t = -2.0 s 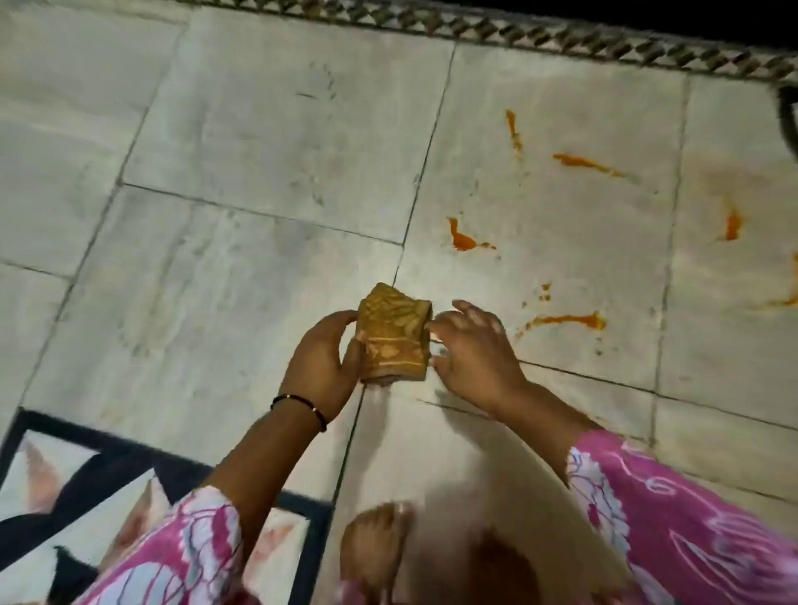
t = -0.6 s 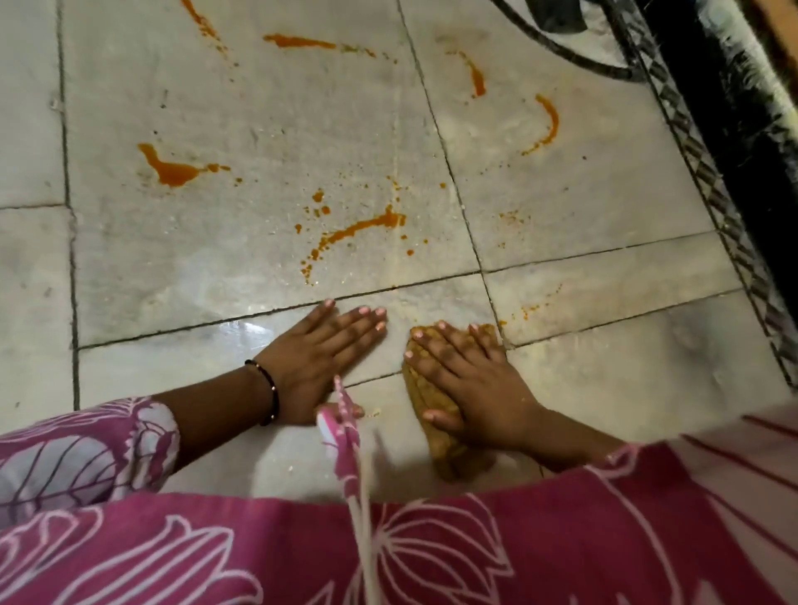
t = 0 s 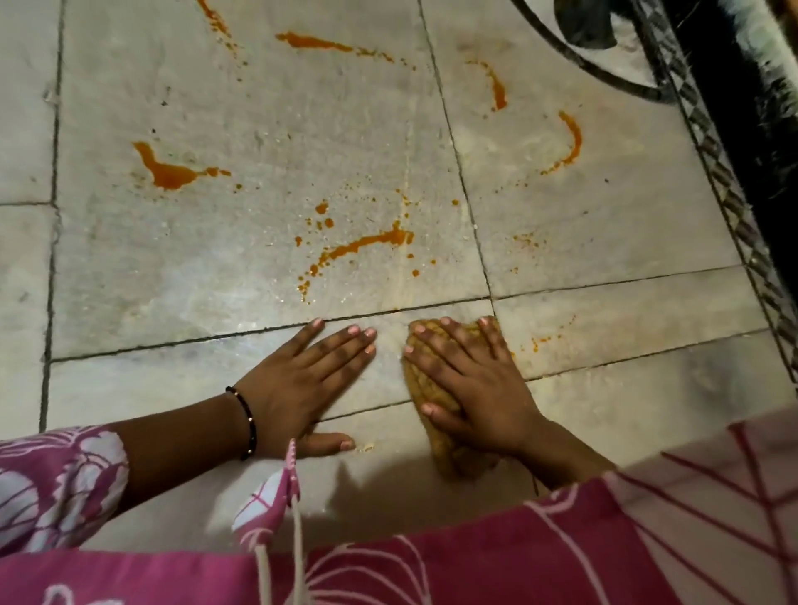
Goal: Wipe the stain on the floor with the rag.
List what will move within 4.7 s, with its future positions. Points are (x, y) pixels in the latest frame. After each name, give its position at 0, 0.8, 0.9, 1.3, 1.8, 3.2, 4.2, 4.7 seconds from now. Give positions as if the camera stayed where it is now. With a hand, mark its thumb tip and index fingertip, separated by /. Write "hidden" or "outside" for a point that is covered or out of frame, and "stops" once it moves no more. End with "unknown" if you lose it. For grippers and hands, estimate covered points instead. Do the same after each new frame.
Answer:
folded mustard-yellow rag: (456, 397) (442, 367) (448, 342) (457, 389) (511, 370) (451, 358) (423, 363) (352, 366)
left hand: (357, 435)/(368, 345) (358, 436)/(367, 348) (361, 432)/(365, 349) (393, 396)/(396, 316) (413, 414)/(423, 339) (378, 410)/(381, 331) (339, 381)/(348, 296) (243, 309)/(241, 248)
right hand: (427, 401)/(416, 342) (399, 365)/(388, 308) (415, 336)/(413, 279) (421, 386)/(424, 327) (469, 356)/(484, 298) (405, 344)/(406, 292) (379, 355)/(368, 313) (317, 392)/(279, 350)

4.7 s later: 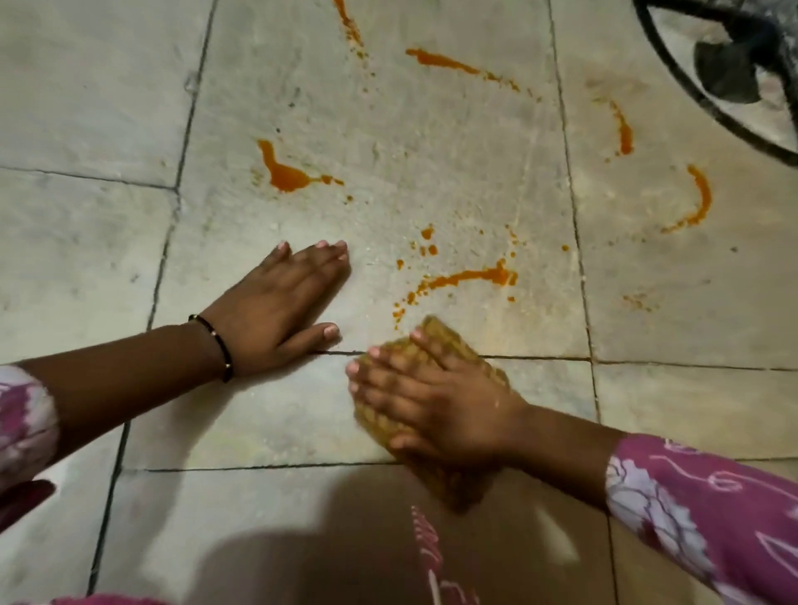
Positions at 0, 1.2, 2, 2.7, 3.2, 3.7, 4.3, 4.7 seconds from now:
folded mustard-yellow rag: (436, 409) (516, 323) (434, 275) (534, 323) (571, 349) (594, 336) (583, 349) (630, 337)
left hand: (339, 328)/(343, 262) (336, 322)/(336, 257) (338, 322)/(334, 254) (348, 317)/(337, 248) (414, 338)/(412, 268) (425, 336)/(423, 268) (464, 347)/(468, 273) (462, 349)/(470, 273)
right hand: (395, 429)/(363, 376) (473, 305)/(473, 255) (392, 262)/(389, 213) (489, 299)/(505, 248) (529, 318)/(546, 271) (549, 305)/(562, 258) (548, 308)/(573, 267) (605, 299)/(636, 268)

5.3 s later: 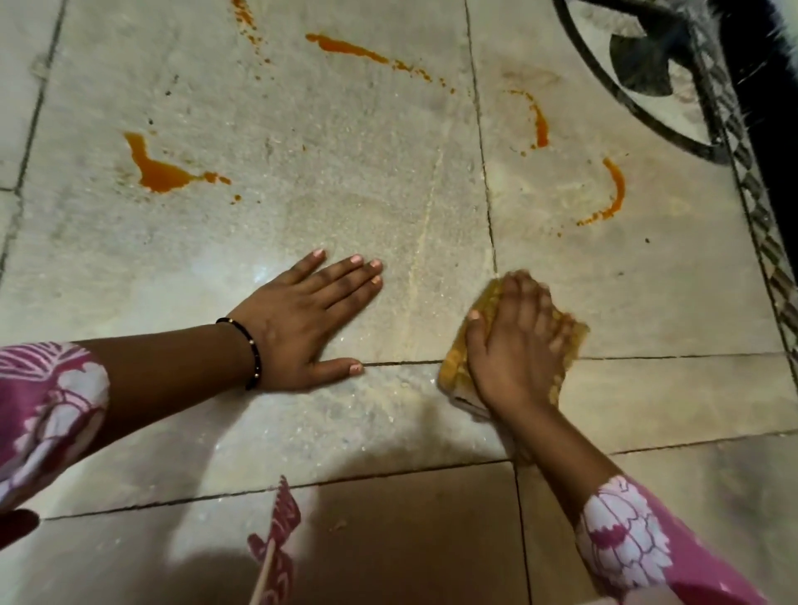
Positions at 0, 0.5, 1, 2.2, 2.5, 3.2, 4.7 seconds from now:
folded mustard-yellow rag: (511, 351) (535, 338) (503, 354) (447, 409) (395, 387) (210, 309) (268, 247)
left hand: (364, 359)/(376, 273) (365, 359)/(376, 277) (365, 358)/(374, 276) (50, 272)/(25, 164) (36, 216)/outside (26, 187)/outside (56, 201)/(12, 149)
right hand: (479, 312)/(512, 273) (507, 308)/(530, 265) (460, 337)/(460, 277) (388, 409)/(383, 335) (344, 323)/(407, 303) (134, 318)/(134, 276) (202, 238)/(233, 191)

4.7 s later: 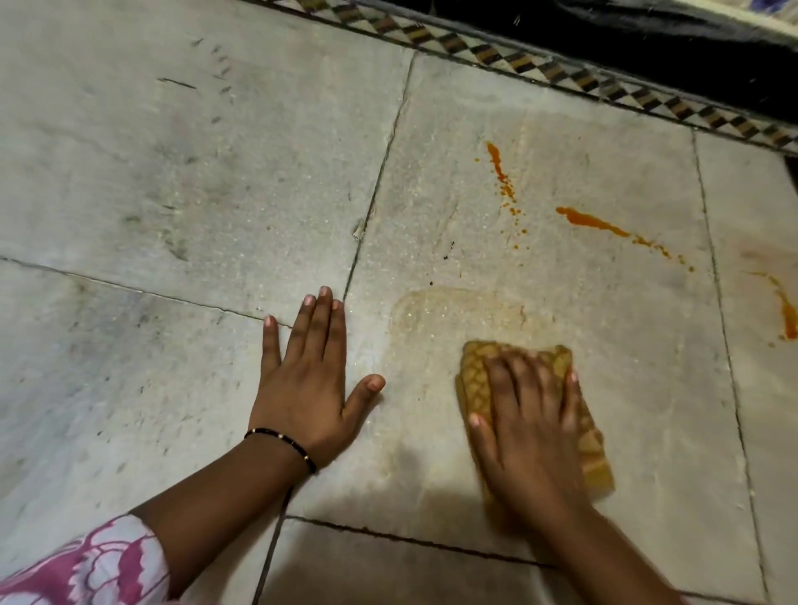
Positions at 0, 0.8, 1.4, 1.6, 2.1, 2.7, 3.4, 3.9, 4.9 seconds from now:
folded mustard-yellow rag: (532, 430) (460, 363) (447, 319) (531, 360) (454, 340) (432, 298) (686, 487) (752, 531) outside
left hand: (378, 366)/(336, 303) (377, 368)/(337, 304) (366, 360)/(336, 301) (363, 358)/(335, 301) (365, 359)/(337, 303) (361, 354)/(335, 298) (587, 412)/(580, 315) (715, 446)/(661, 357) (768, 445)/(736, 365)
right hand: (471, 406)/(492, 357) (407, 340)/(405, 292) (396, 303)/(393, 256) (475, 339)/(480, 294) (396, 328)/(399, 275) (375, 317)/(365, 260) (662, 531)/(615, 478) (697, 533)/(671, 468) (785, 445)/(776, 394)

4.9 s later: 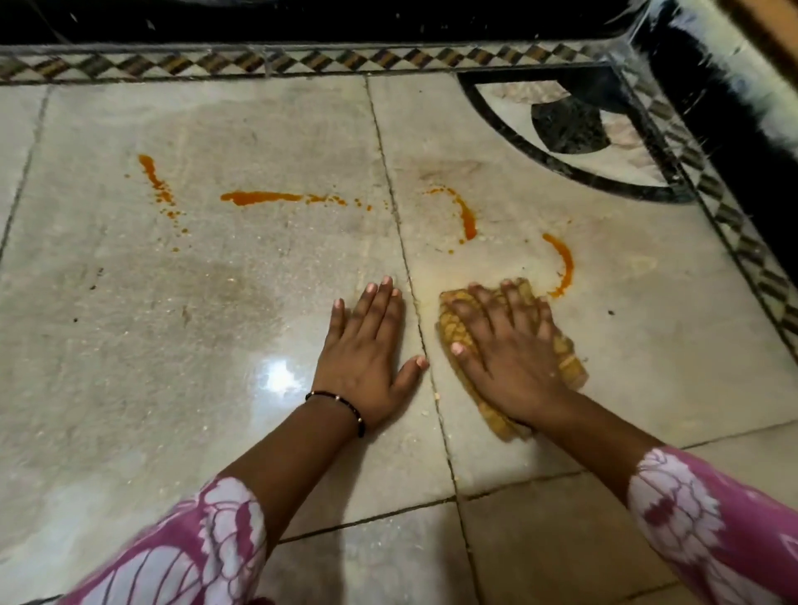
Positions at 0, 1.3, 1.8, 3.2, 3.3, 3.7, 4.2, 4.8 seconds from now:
folded mustard-yellow rag: (509, 357) (510, 404) (462, 367) (567, 399) (571, 356) (482, 378) (520, 405) (522, 285)
left hand: (422, 350)/(395, 286) (376, 369)/(343, 313) (377, 369)/(344, 313) (378, 368)/(345, 310) (378, 369)/(344, 309) (377, 368)/(343, 309) (406, 372)/(373, 301) (438, 319)/(400, 252)
right hand: (458, 341)/(458, 295) (456, 409)/(448, 359) (411, 371)/(399, 325) (513, 396)/(508, 344) (519, 332)/(529, 293) (432, 376)/(424, 329) (470, 397)/(468, 355) (478, 271)/(482, 235)

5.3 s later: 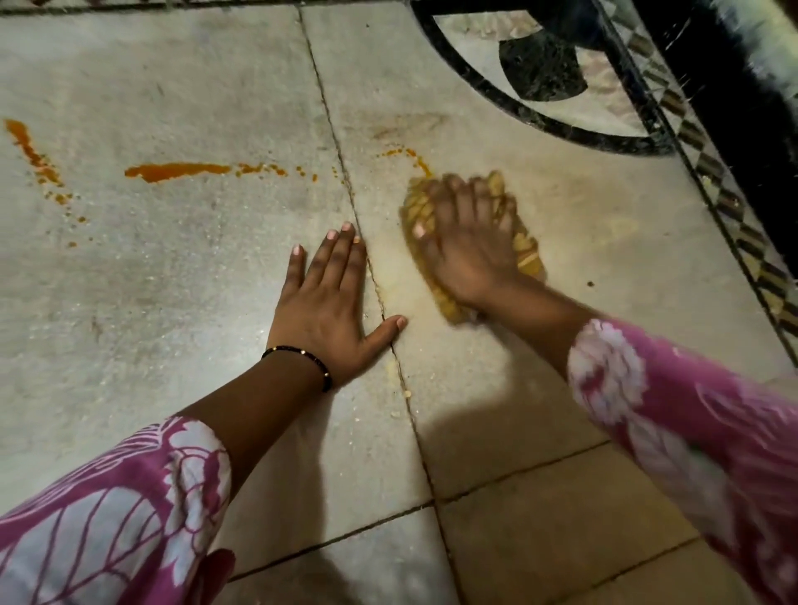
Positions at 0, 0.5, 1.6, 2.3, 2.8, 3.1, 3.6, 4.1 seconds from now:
folded mustard-yellow rag: (471, 246) (491, 303) (436, 252) (520, 245) (523, 297) (518, 250) (535, 279) (533, 311)
left hand: (405, 308)/(357, 231) (405, 308)/(356, 230) (408, 308)/(339, 219) (408, 309)/(343, 219) (407, 310)/(345, 222) (408, 311)/(349, 223) (308, 367)/(247, 293) (306, 365)/(247, 294)
right hand: (423, 226)/(438, 179) (433, 283)/(443, 238) (386, 246)/(382, 205) (470, 222)/(471, 187) (475, 294)/(462, 249) (460, 228)/(477, 182) (482, 253)/(497, 210) (480, 306)/(474, 254)

